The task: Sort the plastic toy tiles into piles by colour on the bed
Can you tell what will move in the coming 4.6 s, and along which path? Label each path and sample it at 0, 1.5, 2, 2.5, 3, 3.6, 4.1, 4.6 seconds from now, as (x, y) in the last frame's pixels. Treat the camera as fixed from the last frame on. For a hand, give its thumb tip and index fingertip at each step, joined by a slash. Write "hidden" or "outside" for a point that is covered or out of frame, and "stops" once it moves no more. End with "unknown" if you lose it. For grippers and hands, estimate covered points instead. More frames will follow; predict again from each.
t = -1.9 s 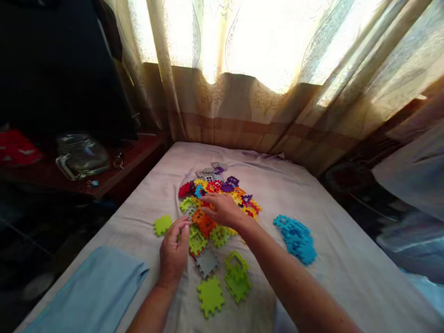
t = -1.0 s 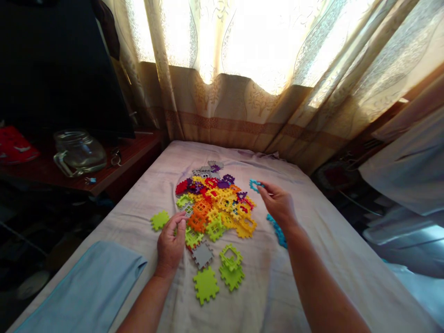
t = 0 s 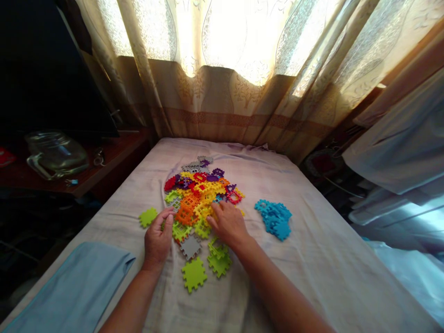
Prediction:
pile of blue tiles: (275, 218) (275, 218) (275, 218) (275, 218) (275, 218) (275, 218) (274, 217) (266, 198)
blue tile: (219, 198) (226, 195) (269, 204) hidden hidden hidden hidden hidden
blue frame tile: hidden hidden hidden hidden (215, 183) (230, 182) hidden hidden
right hand: (208, 218)/(211, 206) (229, 196)/(231, 197) (271, 201)/(271, 200) (215, 189)/(217, 183) (220, 183)/(221, 182) (235, 184)/(235, 184) (274, 213)/(272, 201) (258, 206)/(257, 195)

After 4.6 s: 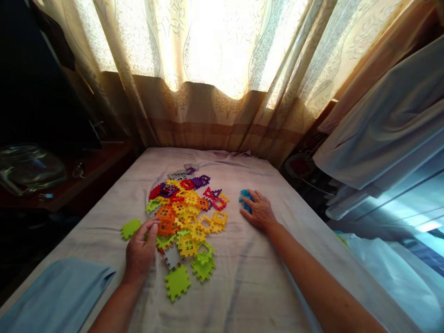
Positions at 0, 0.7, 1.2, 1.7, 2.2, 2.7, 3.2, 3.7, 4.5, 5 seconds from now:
pile of blue tiles: (247, 201) (268, 182) stops
solid grey tile: (172, 257) (172, 257) (173, 259) (175, 234) (178, 237) stops
yellow square frame tile: hidden hidden hidden hidden hidden (221, 213) (247, 214) (248, 214) (248, 214) hidden
solid yellow tile: hidden hidden hidden hidden hidden (215, 224) (215, 224) (215, 224) (221, 229) (248, 209)
left hand: (156, 225)/(159, 224) (157, 227)/(158, 226) (186, 267)/(182, 233) (184, 238)/(175, 213) (182, 242)/(175, 217) (154, 233)/(153, 222) stops
right hand: (242, 209)/(241, 199) (256, 181)/(260, 177) (205, 267)/(201, 229) (195, 229)/(197, 211) (224, 225)/(220, 217) (223, 219)/(221, 216) (256, 211)/(253, 210) (215, 234)/(215, 224) (220, 237)/(219, 227) (254, 206)/(252, 204)

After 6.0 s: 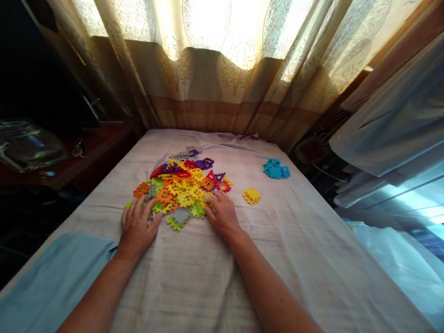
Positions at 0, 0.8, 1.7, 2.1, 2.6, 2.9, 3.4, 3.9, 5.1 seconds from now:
yellow openwork tile: (207, 197) (260, 192) (259, 194) (259, 194) (259, 194) (259, 194) (259, 194) (259, 194) hidden
yellow triangle tile: (228, 183) (228, 183) (227, 183) (224, 191) (224, 191) (249, 185) (246, 192) stops
red square frame tile: (224, 186) (224, 186) (222, 187) (219, 203) stops
yellow openwork tile: hidden hidden hidden hidden hidden hidden hidden (199, 195) (251, 175)
right hand: (206, 209)/(205, 203) (260, 195)/(259, 194) (223, 197)/(224, 187) (227, 190)/(224, 189) (228, 191)/(226, 192) (255, 183)/(253, 182) (255, 186)/(253, 186) (197, 203)/(196, 197) (258, 178)/(255, 176)

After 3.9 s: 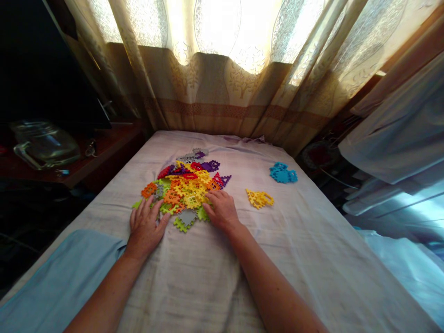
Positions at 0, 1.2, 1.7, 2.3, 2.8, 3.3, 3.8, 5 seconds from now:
yellow openwork tile: (206, 197) (259, 179) (259, 195) (258, 196) (258, 196) hidden hidden hidden
yellow window tile: hidden (193, 202) (193, 202) (193, 202) (195, 200) (256, 196) stops
right hand: (203, 205)/(203, 198) (265, 182)/(262, 180) (264, 192)/(261, 191) (201, 207)/(199, 193) (197, 202)/(197, 205) (266, 194)/(261, 197) (260, 190)/(257, 191) (198, 190)/(194, 191)

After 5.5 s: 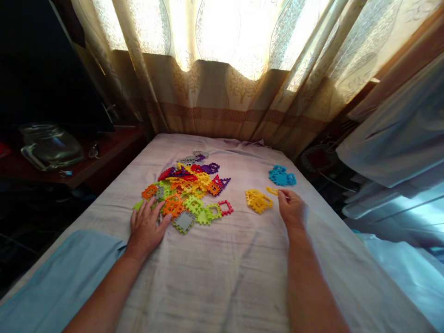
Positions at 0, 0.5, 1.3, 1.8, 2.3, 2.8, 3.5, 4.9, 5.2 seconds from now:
yellow openwork tile: (273, 191) (259, 200) (257, 201) hidden hidden hidden hidden hidden hidden
yellow frame tile: hidden hidden (201, 179) (242, 183) (258, 195) (258, 198) hidden hidden hidden
yellow tile: hidden hidden hidden hidden (206, 182) (206, 181) (221, 183) (257, 197) hidden
orange square tile: (214, 189) (214, 189) (214, 189) (214, 189) (214, 189) (214, 194) (213, 202) hidden (215, 211)
right hand: (279, 192)/(277, 192) (268, 198)/(266, 199) (203, 182)/(201, 178) (242, 188)/(242, 185) (259, 194)/(261, 191) (205, 185)/(207, 178) (220, 183)/(218, 183) (209, 201)/(208, 200) (214, 193)/(214, 193)

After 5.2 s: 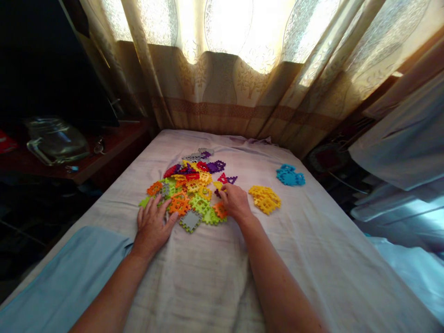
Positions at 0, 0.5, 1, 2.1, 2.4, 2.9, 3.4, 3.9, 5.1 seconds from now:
solid grey tile: (191, 220) (191, 220) (191, 220) (191, 220) (191, 220) (191, 220) (191, 220) (184, 240) (185, 241)
solid yellow tile: (219, 186) (255, 191) (259, 194) (258, 195) hidden hidden hidden hidden hidden
yellow square frame tile: (206, 193) (206, 193) (206, 193) (208, 191) (252, 185) (264, 196) stops
left hand: (173, 213)/(169, 201) (174, 213)/(169, 201) (173, 213)/(169, 201) (174, 213)/(169, 201) (174, 213)/(169, 201) (174, 213)/(170, 201) (175, 214)/(171, 199) (187, 226)/(186, 210) (188, 227)/(185, 211)
right hand: (221, 192)/(221, 192) (261, 185)/(257, 189) (272, 187)/(268, 189) (214, 193)/(211, 195) (258, 183)/(255, 180) (274, 188)/(276, 184) (209, 200)/(206, 198) (214, 200)/(209, 198) (201, 200)/(200, 201)

